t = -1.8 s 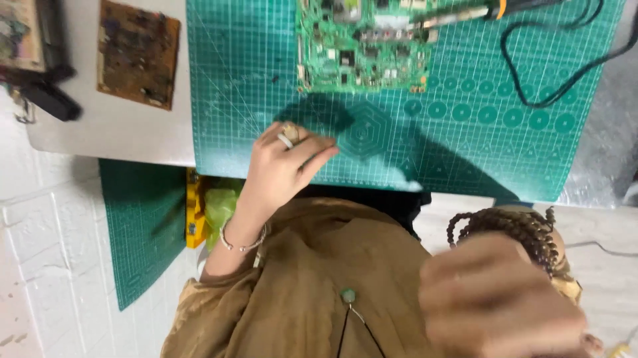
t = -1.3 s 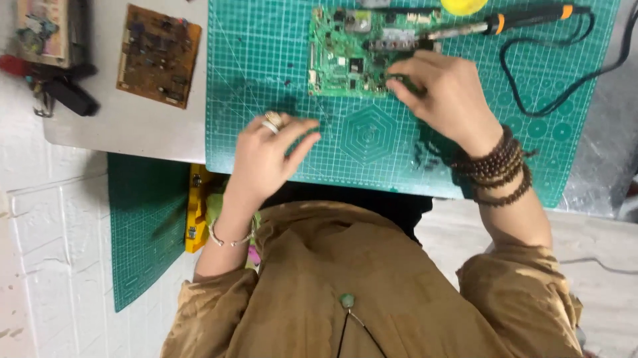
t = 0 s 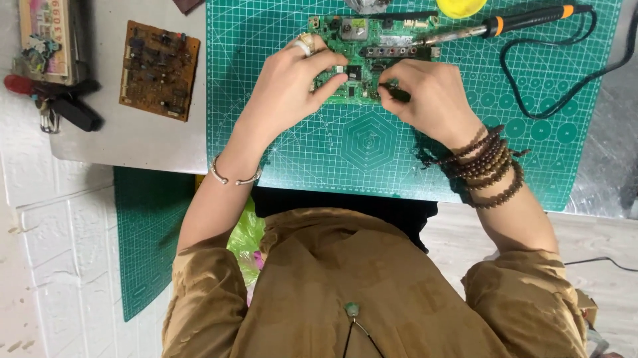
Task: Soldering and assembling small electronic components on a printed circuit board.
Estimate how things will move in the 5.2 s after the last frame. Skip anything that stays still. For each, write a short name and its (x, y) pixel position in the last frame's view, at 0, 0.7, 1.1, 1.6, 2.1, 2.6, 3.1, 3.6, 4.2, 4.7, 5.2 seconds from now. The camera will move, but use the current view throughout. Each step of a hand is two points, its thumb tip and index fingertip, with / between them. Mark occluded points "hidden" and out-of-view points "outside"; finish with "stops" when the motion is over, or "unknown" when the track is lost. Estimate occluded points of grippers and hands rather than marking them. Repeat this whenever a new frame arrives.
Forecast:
tiny electronic component: (380, 86) (386, 80) (379, 89) (375, 87) (375, 87) (371, 82) (353, 76) (337, 66) (329, 65) (332, 67) (338, 75)
left hand: (344, 77)/(343, 62) (371, 90)/(371, 73) (376, 93)/(372, 88) (372, 88)/(368, 83) (371, 89)/(372, 84) (366, 82)/(368, 75) (349, 75)/(349, 69) (334, 67)/(334, 60) (330, 70)/(330, 63) (332, 71)/(330, 65) (337, 76)/(337, 70)
right hand: (380, 84)/(383, 82) (386, 82)/(388, 81) (380, 91)/(377, 92) (379, 86)/(374, 88) (377, 89)/(375, 87) (374, 86)/(372, 79) (371, 82)/(374, 77) (369, 77)/(359, 72) (364, 74)/(361, 78) (369, 72)/(368, 76) (375, 83)/(378, 87)

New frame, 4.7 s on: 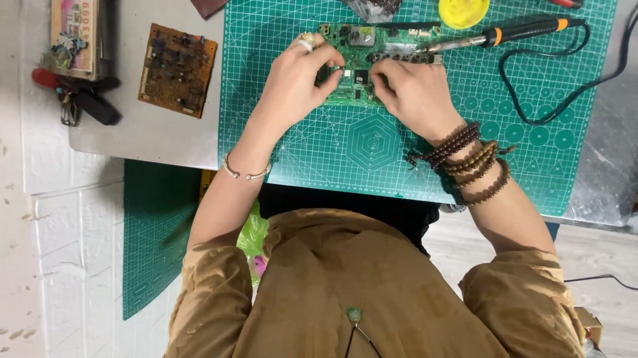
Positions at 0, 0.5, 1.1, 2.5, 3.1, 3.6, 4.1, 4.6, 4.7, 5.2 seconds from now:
tiny electronic component: (340, 68) (346, 74) (357, 78) (356, 77) (356, 77) (355, 74) (372, 85) (374, 87) (372, 87) (360, 71)
left hand: (339, 71)/(338, 66) (345, 75)/(345, 69) (355, 78)/(353, 73) (355, 79)/(355, 73) (357, 80)/(357, 69) (356, 78)/(353, 68) (368, 84)/(368, 81) (375, 90)/(372, 86) (371, 90)/(369, 84) (357, 75)/(358, 72)
right hand: (375, 73)/(373, 77) (381, 82)/(383, 86) (371, 104)/(375, 100) (368, 102)/(367, 100) (367, 103)/(366, 100) (367, 101)/(366, 99) (375, 93)/(372, 79) (377, 90)/(370, 78) (376, 89)/(369, 85) (376, 89)/(369, 89)

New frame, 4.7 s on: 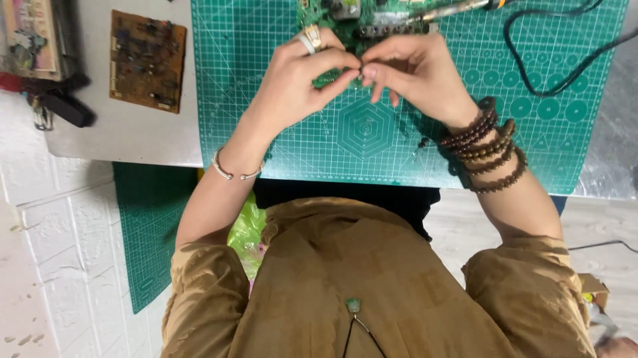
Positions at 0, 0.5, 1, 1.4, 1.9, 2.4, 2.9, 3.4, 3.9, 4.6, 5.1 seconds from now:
black metal tweezers: hidden outside outside outside outside outside outside outside outside (405, 54) (399, 53)
tiny electronic component: (360, 69) (345, 52) (350, 60) (343, 49) (312, 59) (277, 70) (304, 73) (299, 76) (298, 69) (356, 70) (355, 71)
left hand: (359, 72)/(357, 66) (342, 57)/(342, 53) (345, 63)/(349, 61) (341, 56)/(348, 46) (235, 12)/outside (275, 70)/(277, 63) (301, 79)/(306, 70) (294, 80)/(301, 75) (296, 71)/(300, 68) (349, 75)/(351, 69) (350, 73)/(351, 66)
right hand: (364, 72)/(357, 66) (364, 71)/(357, 71) (366, 69)/(360, 66) (391, 47)/(398, 54) outside outside outside outside outside (405, 63)/(395, 67) (399, 63)/(392, 69)

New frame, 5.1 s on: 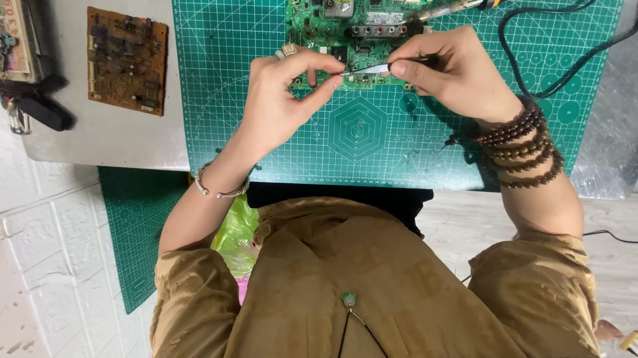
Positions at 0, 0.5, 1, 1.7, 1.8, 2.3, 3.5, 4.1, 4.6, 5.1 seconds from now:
black metal tweezers: (389, 67) (385, 57) (385, 56) (389, 57) (389, 56) (393, 56) stops
tiny electronic component: (346, 74) (349, 60) stops
left hand: (340, 77)/(341, 70) (323, 63)/(324, 46) (332, 59)/(332, 42) (336, 58)/(331, 51) (337, 58)/(333, 49) (339, 62)/(333, 50) (334, 56)/(331, 48) (337, 59)/(331, 45) (332, 54)/(329, 47) (332, 52)/(329, 46)
right hand: (392, 66)/(384, 71) (392, 53)/(388, 65) stops

